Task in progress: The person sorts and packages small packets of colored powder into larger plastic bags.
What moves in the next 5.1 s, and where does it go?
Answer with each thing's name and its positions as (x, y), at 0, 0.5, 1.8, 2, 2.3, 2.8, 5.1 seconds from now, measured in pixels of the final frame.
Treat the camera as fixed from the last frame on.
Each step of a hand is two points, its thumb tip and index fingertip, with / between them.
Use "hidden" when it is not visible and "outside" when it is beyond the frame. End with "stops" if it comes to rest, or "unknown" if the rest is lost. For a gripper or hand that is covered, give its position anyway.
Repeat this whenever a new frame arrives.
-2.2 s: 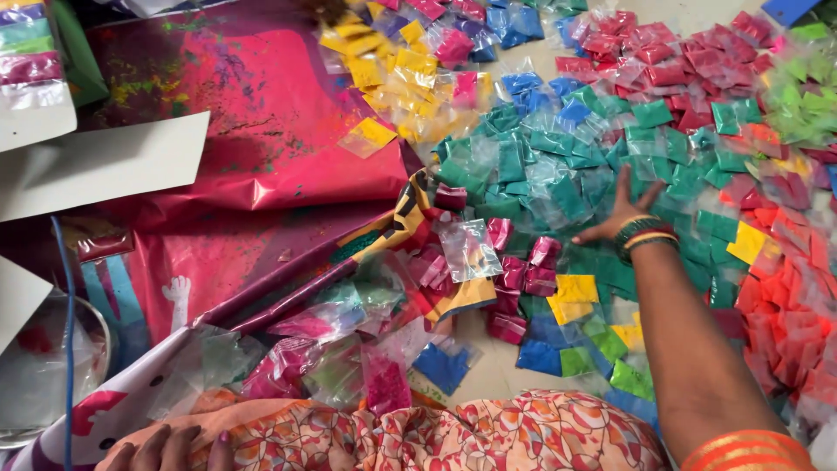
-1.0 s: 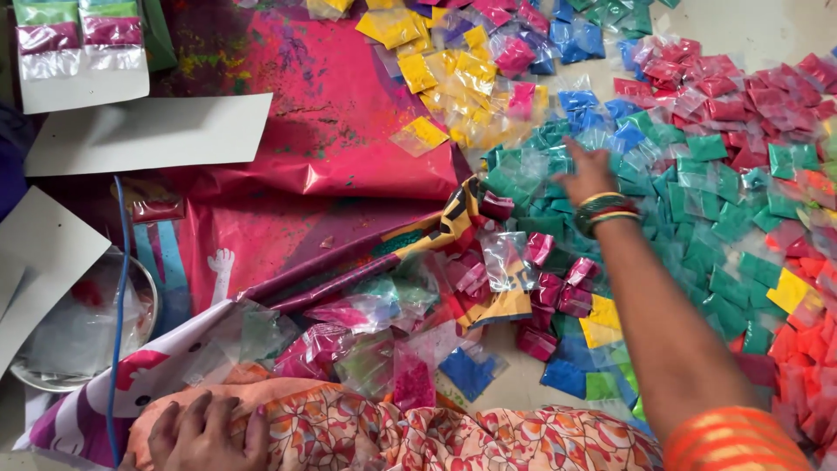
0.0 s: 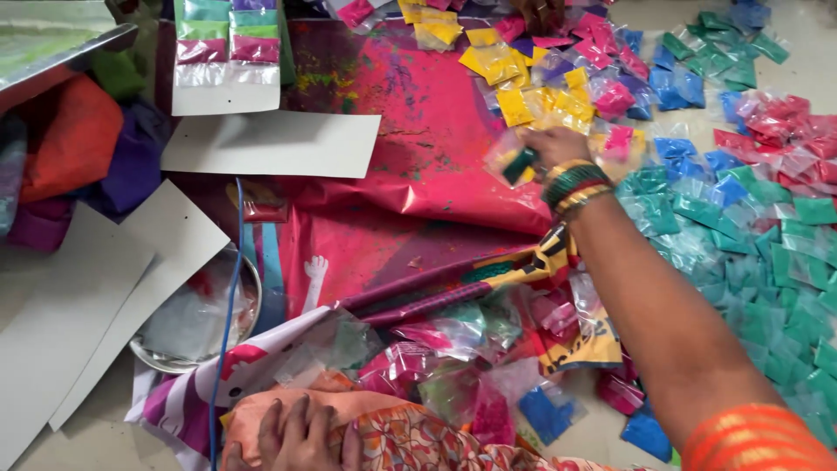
small pair of teal powder packets: (515, 162) (425, 90) stops
large handful of teal powder packets: hidden hidden (690, 213) (690, 213) (691, 216) (797, 200) (342, 73)
left hand: (349, 431)/(320, 408) (342, 432)/(340, 425) (348, 425)/(322, 408) (347, 430)/(321, 407) (350, 429)/(321, 410) (350, 415)/(323, 402) unknown
right hand: (525, 129)/(529, 142) (463, 87)/(481, 78) (622, 241)/(671, 189) (630, 240)/(679, 195) (661, 250)/(671, 219) (702, 216)/(719, 191) outside/(780, 463)

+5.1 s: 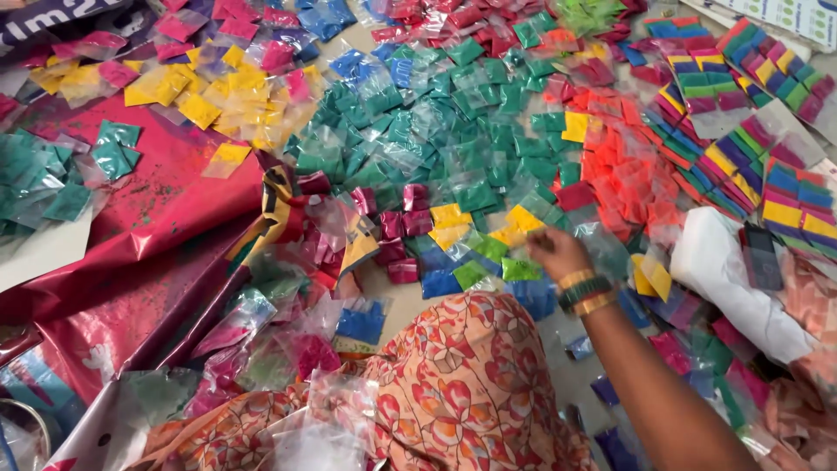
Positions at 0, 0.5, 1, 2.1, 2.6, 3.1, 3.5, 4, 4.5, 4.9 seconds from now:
handful of teal powder packets: hidden (505, 146) (502, 150) (193, 124) (120, 168) (133, 172) stops
few teal powder packets: hidden hidden hidden hidden hidden hidden hidden hidden (469, 159) (520, 132)
right hand: (529, 248)/(530, 240) (471, 188)/(492, 116) (495, 180)/(500, 134) (201, 121)/(184, 90) (124, 159)/(98, 151) (174, 164)/(94, 132) (399, 245)/(371, 198) (516, 198)/(521, 185) (465, 174)/(477, 152) (514, 140)/(527, 120)

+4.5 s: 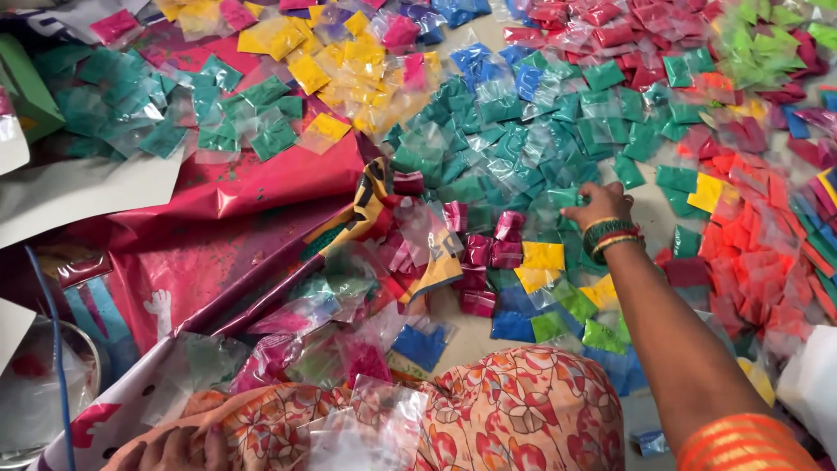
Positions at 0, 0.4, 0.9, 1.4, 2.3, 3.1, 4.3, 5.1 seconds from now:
few teal powder packets: (570, 199) (648, 194) (338, 136) (250, 123) (250, 123) hidden hidden hidden
small bunch of teal powder packets: hidden hidden hidden (569, 248) (579, 210) (224, 146) (182, 202) hidden
stack of clear plastic bags: (364, 434) (364, 434) (364, 434) (364, 434) (364, 434) (364, 434) outside outside
left hand: (223, 446)/(213, 430) (211, 425)/(191, 424) (212, 419)/(191, 419) (210, 416)/(188, 419) (205, 418)/(183, 422) (215, 410)/(198, 413) (335, 438)/(345, 412) (327, 459)/(329, 448)
right hand: (563, 215)/(582, 194) (639, 200)/(660, 183) (338, 129)/(349, 111) (429, 209)/(429, 197) (589, 224)/(587, 201) (328, 128)/(352, 42) (378, 406)/(375, 361) outside

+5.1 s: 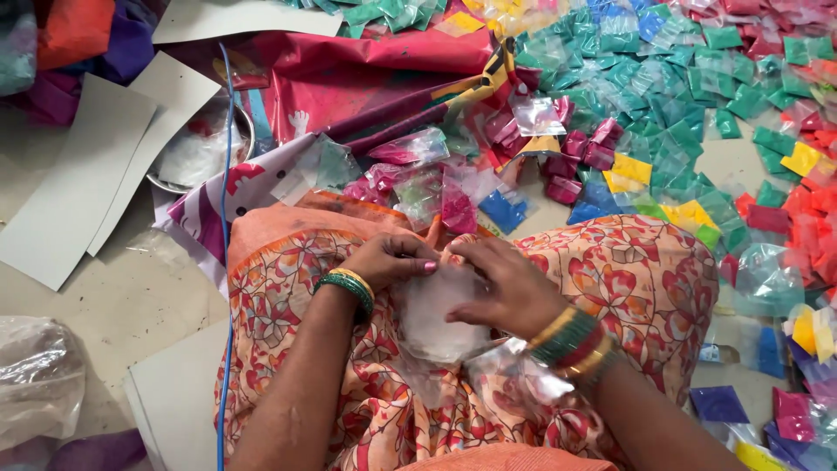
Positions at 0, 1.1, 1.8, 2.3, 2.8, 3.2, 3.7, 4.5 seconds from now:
small bunch of clear plastic pouches: hidden (503, 285) (507, 267) (512, 261) (503, 251) (448, 202) (478, 253) (439, 199)
left hand: (430, 270)/(429, 268) (500, 286)/(506, 281) (473, 235)/(499, 250) (496, 263)/(493, 221) (470, 229)/(479, 220) (450, 226)/(456, 206) (466, 252)/(479, 221) (434, 212)/(422, 196)
right hand: (455, 306)/(457, 249) (540, 277)/(539, 259) (562, 259)/(563, 247) (571, 241)/(570, 215) (577, 236)/(581, 236) (531, 318)/(545, 280) (579, 224)/(583, 210) (488, 340)/(483, 337)

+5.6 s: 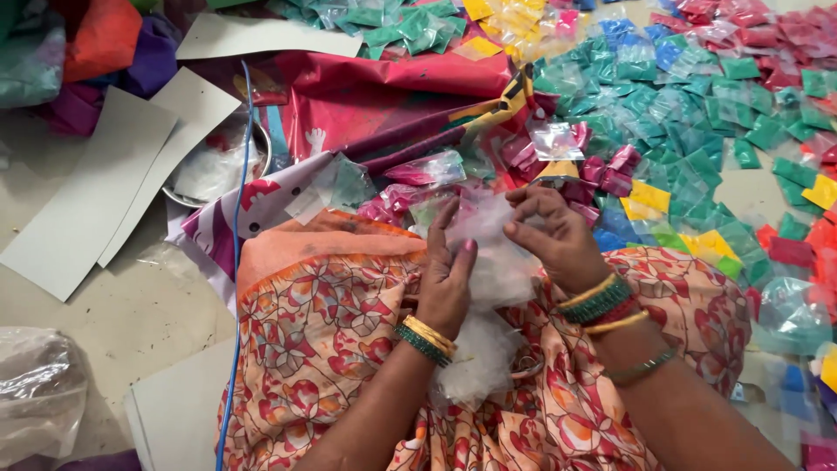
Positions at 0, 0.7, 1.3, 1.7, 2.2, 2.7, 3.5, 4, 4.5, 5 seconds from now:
stack of clear plastic bags: (476, 356) (476, 356) (484, 369) (478, 399) (477, 365) (480, 391) (478, 363) stops
small bunch of clear plastic pouches: (489, 249) (336, 128) (349, 128) stops
single clear plastic pouch: hidden (497, 206) (501, 210) (513, 212) (512, 208) stops
folded magenta powder packet: (585, 213) (585, 213) (585, 213) (585, 213) (585, 213) (585, 213) (585, 213) (585, 213) (554, 226) (521, 239)
left hand: (479, 249)/(455, 199) (330, 127)/(279, 115) (495, 353)/(523, 314) (491, 377)/(499, 370) (486, 304)/(481, 298) (499, 358)/(493, 349) (417, 210)/(446, 220) (422, 209)/(450, 214) (423, 220)/(445, 219) (458, 230)/(461, 215)
right hand: (512, 232)/(519, 225) (522, 214)/(520, 207) (514, 225)/(513, 224) (498, 242)/(499, 239) (519, 222)/(497, 248) (495, 249)/(496, 262) (567, 169)/(583, 147) (622, 198)/(630, 195) (591, 219)/(587, 218) (530, 246)/(528, 235)

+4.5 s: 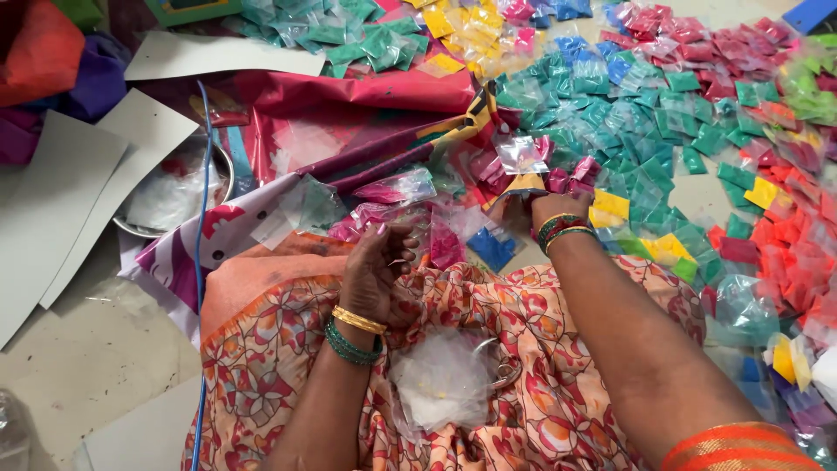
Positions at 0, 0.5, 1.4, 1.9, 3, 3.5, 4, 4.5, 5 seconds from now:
folded magenta powder packet: (513, 231) (480, 243) (446, 252) (438, 236) (444, 245) (442, 245) (445, 249) (451, 252) (444, 245)
left hand: (379, 231)/(401, 229) (414, 238)/(417, 224) (437, 245)/(442, 240) (429, 234)/(434, 230) (433, 244)/(434, 233) (433, 260)/(438, 245) (436, 261)/(438, 251) (435, 246)/(436, 241) (435, 243)/(439, 243)
right hand: (548, 218)/(545, 216) (490, 249)/(487, 238) (454, 244)/(455, 234) (438, 241)/(443, 218) (452, 239)/(452, 229) (451, 244)/(448, 241) (452, 244)/(448, 245) (457, 243)/(449, 237) (442, 234)/(453, 219)

